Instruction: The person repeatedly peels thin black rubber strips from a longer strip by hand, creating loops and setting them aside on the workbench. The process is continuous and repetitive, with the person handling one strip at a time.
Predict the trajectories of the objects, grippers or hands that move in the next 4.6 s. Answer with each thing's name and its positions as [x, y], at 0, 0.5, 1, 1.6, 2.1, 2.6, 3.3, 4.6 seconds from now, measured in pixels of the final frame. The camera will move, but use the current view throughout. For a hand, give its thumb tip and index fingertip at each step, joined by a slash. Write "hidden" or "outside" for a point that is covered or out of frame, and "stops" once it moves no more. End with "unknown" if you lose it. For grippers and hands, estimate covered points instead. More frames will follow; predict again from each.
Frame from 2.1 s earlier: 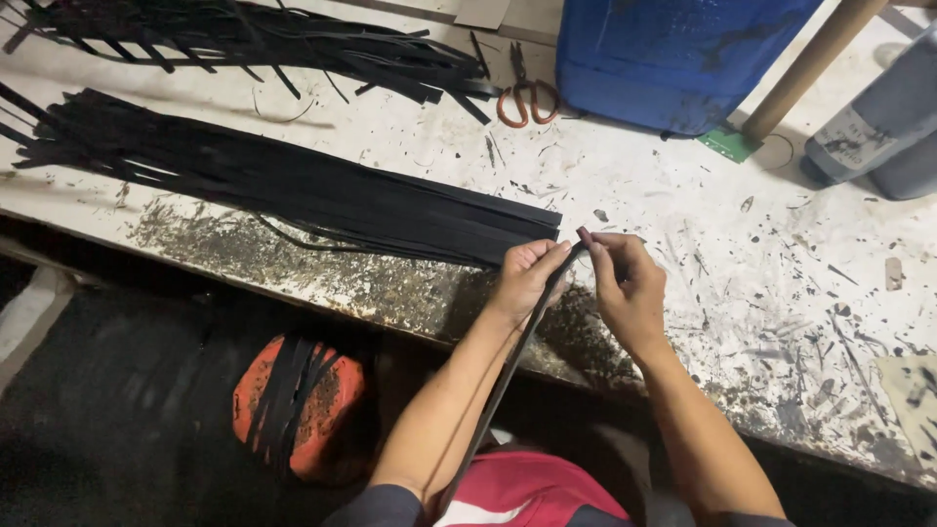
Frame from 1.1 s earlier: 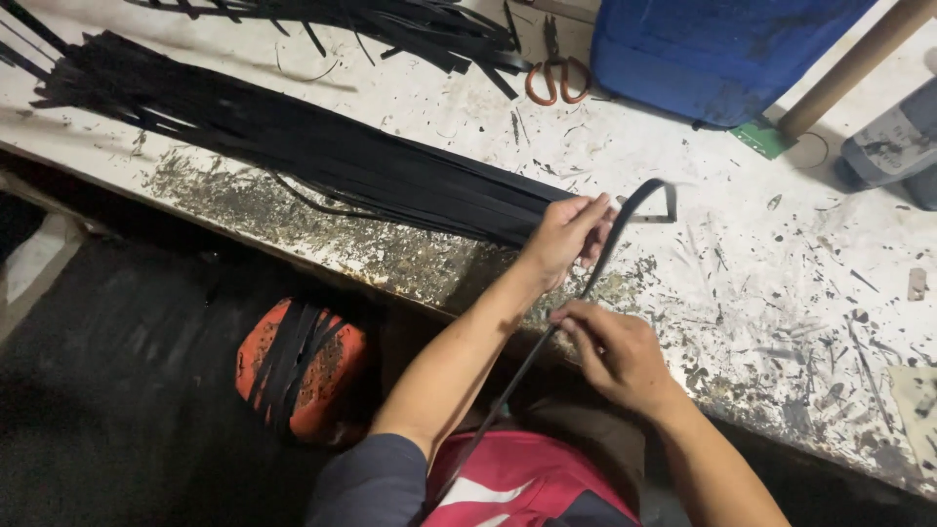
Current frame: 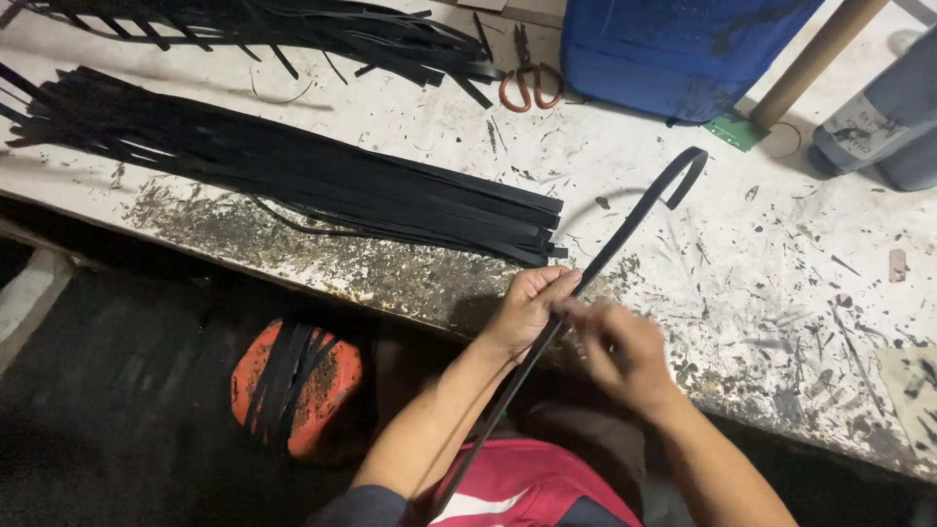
long black rubber strip: [577, 291] [579, 288] [576, 283] [574, 275] [563, 271] [569, 266] [589, 241] [582, 264]
small dark hand tool: [559, 307] [541, 319] [537, 323] [509, 374] [515, 355] [485, 420] [579, 251] [598, 214]
left hand: [580, 273]/[576, 293] [578, 268]/[571, 291] [579, 259]/[579, 280] [581, 247]/[583, 271] [579, 225]/[585, 250] [583, 219]/[591, 238] [586, 227]/[583, 253] [571, 260]/[573, 295]
right hand: [572, 326]/[576, 332] [566, 312]/[559, 310] [552, 332]/[544, 328] [536, 378]/[523, 366] [525, 386]/[522, 390] [507, 421]/[494, 413] [578, 275]/[570, 274] [608, 225]/[599, 220]

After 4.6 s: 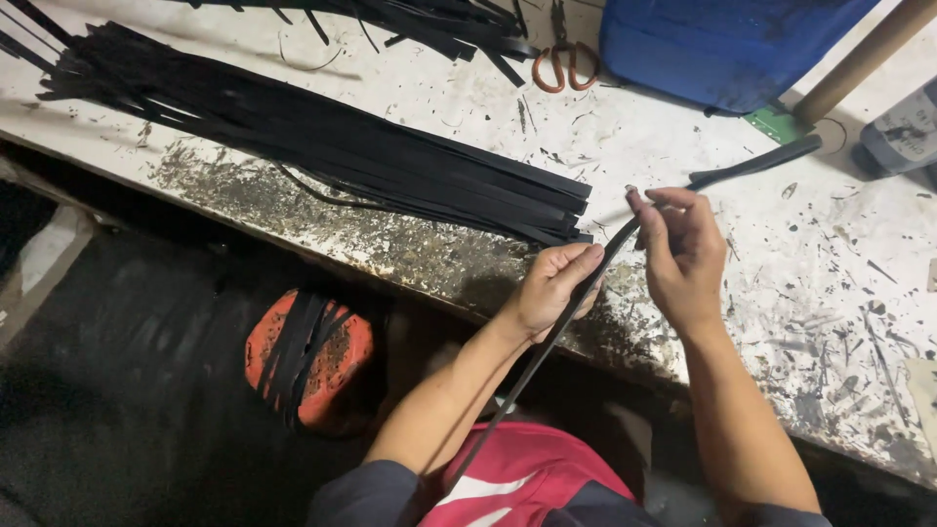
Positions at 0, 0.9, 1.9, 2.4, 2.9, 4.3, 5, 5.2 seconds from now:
long black rubber strip: [612, 249] [623, 244] [648, 244] [641, 236] [647, 224] [673, 187] stops
small dark hand tool: [634, 198] [586, 275] [532, 346] [558, 316] [509, 391] [541, 339] [579, 304] [524, 370]
left hand: [601, 244]/[600, 280] [602, 248]/[589, 280] [624, 238]/[613, 276] [619, 233]/[610, 265] [627, 222]/[621, 252] [603, 252]/[596, 282] [608, 246]/[605, 270] [611, 245]/[606, 272]
right hand: [643, 210]/[635, 204] [602, 309]/[594, 321] [562, 346]/[556, 347] [575, 352]/[559, 342] [531, 386]/[519, 377] [581, 332]/[568, 333] [592, 329]/[571, 315] [561, 362]/[536, 354]

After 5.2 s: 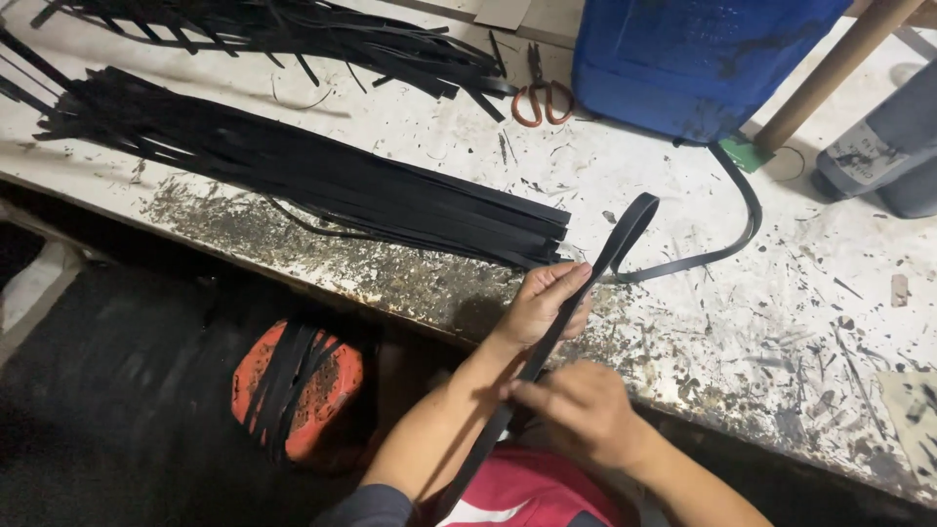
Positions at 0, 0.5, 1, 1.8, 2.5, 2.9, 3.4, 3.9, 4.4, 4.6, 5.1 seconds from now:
long black rubber strip: [644, 205] [652, 208] [647, 206] [653, 191] [653, 189] [641, 189] [635, 184] [618, 187] [633, 194] [635, 192] [624, 179]
small dark hand tool: [508, 389] [561, 314] [599, 269] [590, 285] [619, 252] [542, 335] [538, 325] [592, 263] [547, 315] [602, 251] [591, 235]
left hand: [589, 266]/[586, 292] [599, 273]/[596, 302] [607, 282]/[600, 304] [583, 278]/[577, 310] [582, 286]/[574, 317] [572, 278]/[570, 300] [578, 255]/[586, 280] [575, 295]/[577, 320] [563, 287]/[567, 305] [562, 292]/[560, 311] [550, 289]/[540, 311]
right hand: [544, 381]/[519, 374] [587, 321]/[569, 320] [616, 266]/[597, 272] [592, 298]/[579, 288] [619, 266]/[607, 260] [563, 342]/[546, 330] [553, 326]/[546, 316] [605, 266]/[600, 260] [566, 300]/[564, 300] [599, 263]/[592, 262] [585, 255]/[575, 250]

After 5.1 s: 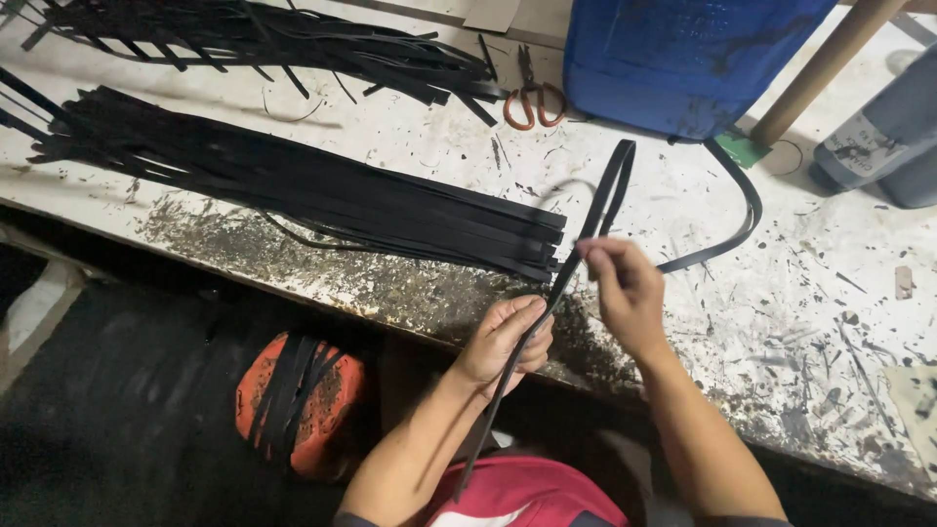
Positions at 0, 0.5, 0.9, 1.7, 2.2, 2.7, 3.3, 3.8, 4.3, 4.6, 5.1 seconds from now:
long black rubber strip: [615, 190] [630, 216] [612, 221] [566, 222] [571, 222] [575, 219] [562, 221] stops
small dark hand tool: [584, 247] [592, 247] [566, 282] [560, 277] [550, 293] [576, 267] [601, 273] [582, 296] [541, 319] [510, 366] [536, 362]
left hand: [545, 303]/[535, 325] [548, 298]/[544, 325] [547, 301]/[539, 323] [555, 302]/[554, 316] [547, 296]/[559, 310] [548, 309]/[555, 322] [549, 313]/[550, 339] [553, 309]/[553, 335] [548, 305]/[545, 327] [544, 295]/[541, 318] [543, 289]/[546, 312]
right hand: [580, 267]/[568, 262] [593, 252]/[578, 254] [572, 288]/[560, 281] [563, 292]/[548, 283] [559, 288]/[549, 289] [578, 282]/[568, 269] [604, 278]/[593, 270] [589, 302]/[577, 289] [550, 344]/[534, 334] [531, 375]/[513, 363] [544, 363]/[525, 355]

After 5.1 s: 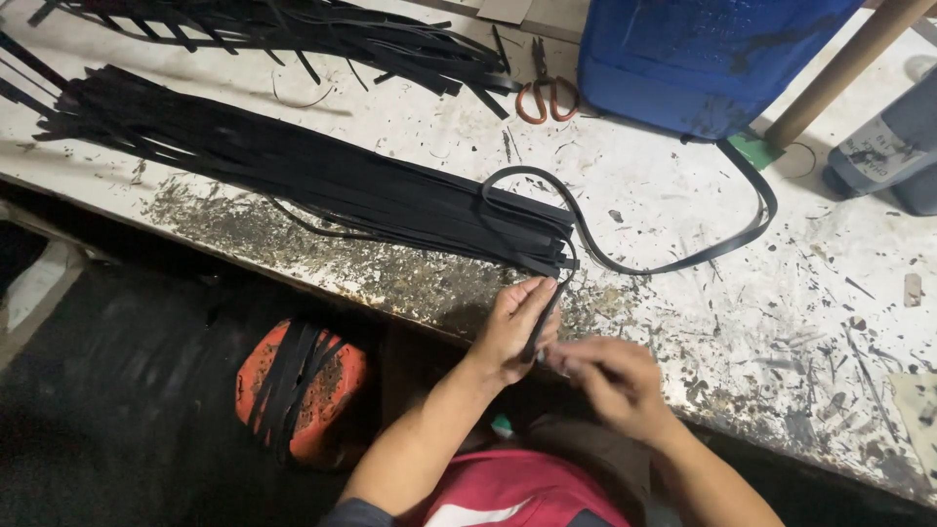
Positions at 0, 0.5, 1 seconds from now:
small dark hand tool: [550, 356] [557, 310] [594, 245]
left hand: [557, 282]/[559, 305] [560, 292]/[562, 313] [556, 298]/[547, 324]
right hand: [559, 356]/[539, 347] [565, 317]/[552, 308] [595, 255]/[586, 244]

